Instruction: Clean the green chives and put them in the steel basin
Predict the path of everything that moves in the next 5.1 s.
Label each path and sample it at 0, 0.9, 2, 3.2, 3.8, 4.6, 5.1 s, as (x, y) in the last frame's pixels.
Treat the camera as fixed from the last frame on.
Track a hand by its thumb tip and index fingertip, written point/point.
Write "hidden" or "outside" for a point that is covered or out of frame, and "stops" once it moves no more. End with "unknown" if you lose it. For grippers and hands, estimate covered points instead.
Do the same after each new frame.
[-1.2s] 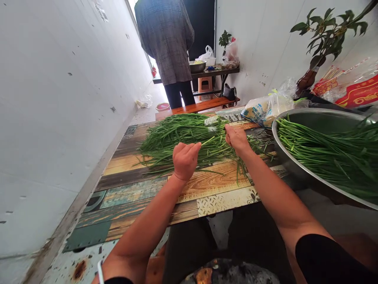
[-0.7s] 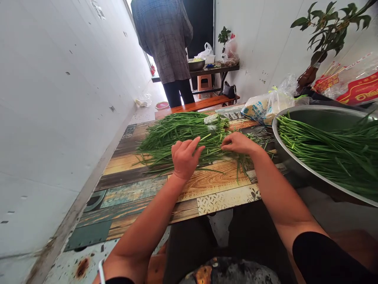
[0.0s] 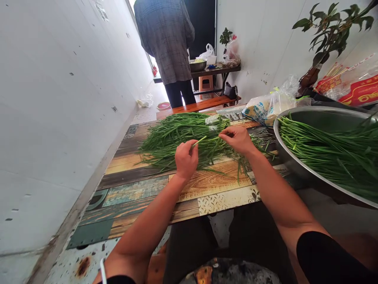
left hand: (197, 144)/(198, 143) (205, 149)/(207, 147) (201, 148)/(204, 146) (202, 148)/(204, 148) (200, 145)/(199, 144) (204, 148)/(205, 147) (200, 146)/(202, 146)
right hand: (217, 137)/(218, 139) (212, 141)/(210, 135) (212, 143)/(212, 147) (215, 133)/(220, 144) (222, 134)/(226, 135) (207, 148)/(207, 148) (226, 132)/(225, 124)

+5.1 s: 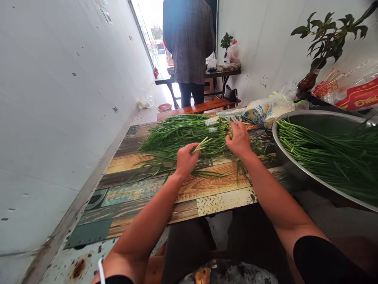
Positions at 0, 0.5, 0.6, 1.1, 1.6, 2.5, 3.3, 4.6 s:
small bunch of green chives: (188, 155) (189, 155) (189, 154) (190, 154) (190, 155) (175, 146) (177, 147) (179, 151)
left hand: (200, 147)/(202, 148) (203, 147)/(203, 140) (203, 147)/(202, 139) (205, 149)/(206, 146) (207, 154)/(207, 151) (180, 136)/(183, 135) (184, 134)/(184, 139) (185, 142)/(185, 138)
right hand: (226, 134)/(225, 126) (207, 146)/(207, 147) (207, 147)/(207, 148) (207, 153)/(207, 153) (210, 148)/(213, 155) (217, 143)/(221, 147) (213, 143)/(211, 139) (222, 143)/(225, 145)

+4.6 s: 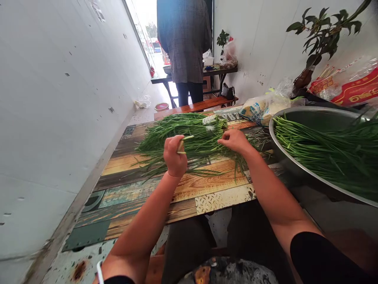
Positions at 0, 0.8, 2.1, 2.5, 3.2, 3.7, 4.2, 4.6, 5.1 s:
small bunch of green chives: (176, 150) (187, 155) (187, 154) (189, 154) (183, 148) (185, 152) (189, 155) stops
left hand: (182, 141)/(182, 137) (202, 148)/(200, 157) (199, 150)/(201, 150) (201, 152)/(204, 150) (189, 139)/(191, 143) (196, 144)/(196, 145) (204, 150)/(201, 158) (203, 148)/(201, 156) (205, 151)/(204, 153)
right hand: (220, 141)/(223, 143) (211, 136)/(215, 140) (217, 128)/(226, 140) (209, 138)/(219, 147) (222, 149)/(221, 148) (216, 143)/(217, 144) (217, 137)/(215, 138) (206, 141)/(207, 139) (205, 149)/(211, 152)

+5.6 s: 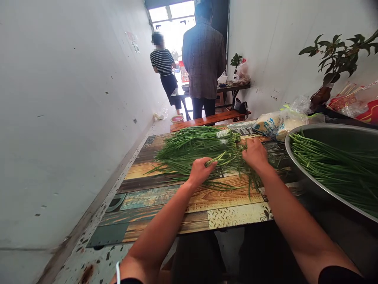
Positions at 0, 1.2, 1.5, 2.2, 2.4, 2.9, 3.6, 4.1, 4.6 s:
left hand: (216, 162)/(214, 167) (215, 164)/(216, 163) (214, 164)/(216, 164) (216, 167)/(219, 166) (216, 169)/(219, 167) (217, 169)/(219, 168) (213, 167)/(217, 165) (206, 158)/(208, 160) (212, 162)/(214, 161)
right hand: (245, 149)/(243, 143) (233, 142)/(239, 149) (237, 143)/(236, 143) (222, 157)/(237, 161) (222, 163)/(221, 166) (222, 164)/(224, 168) (230, 149)/(237, 157) (235, 160)/(234, 158) (225, 157)/(225, 156)

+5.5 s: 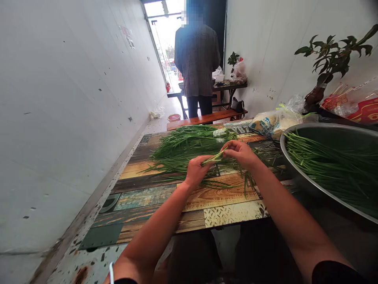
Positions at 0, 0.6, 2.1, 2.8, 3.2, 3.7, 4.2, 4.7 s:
left hand: (213, 161)/(215, 158) (210, 161)/(213, 158) (212, 162)/(215, 160) (210, 163)/(213, 161) (211, 164)/(217, 161) (211, 162)/(214, 160) (208, 163)/(214, 157) (201, 157)/(204, 146)
right hand: (223, 152)/(224, 149) (220, 152)/(223, 157) (220, 155)/(222, 160) (223, 151)/(224, 152) (224, 160)/(235, 161) (225, 159)/(228, 163) (227, 152)/(236, 156) (235, 147)/(236, 149)

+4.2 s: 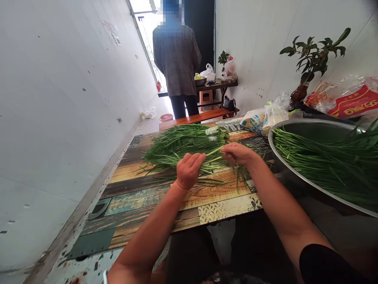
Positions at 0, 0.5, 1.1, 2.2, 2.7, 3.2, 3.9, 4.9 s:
small bunch of green chives: (191, 165) (188, 161) (185, 158) (191, 163) (191, 163) (190, 162) (194, 166) (188, 162)
left hand: (200, 161)/(206, 155) (193, 156)/(196, 145) (190, 150)/(192, 149) (206, 158)/(205, 165) (206, 157)/(204, 165) (206, 157)/(204, 165) (200, 164)/(208, 159) (194, 156)/(198, 152)
right hand: (218, 150)/(227, 154) (226, 144)/(227, 147) (223, 155)/(222, 156) (216, 150)/(217, 150) (209, 154)/(210, 153) (220, 139)/(223, 147) (211, 146)/(214, 151) (220, 150)/(219, 150)

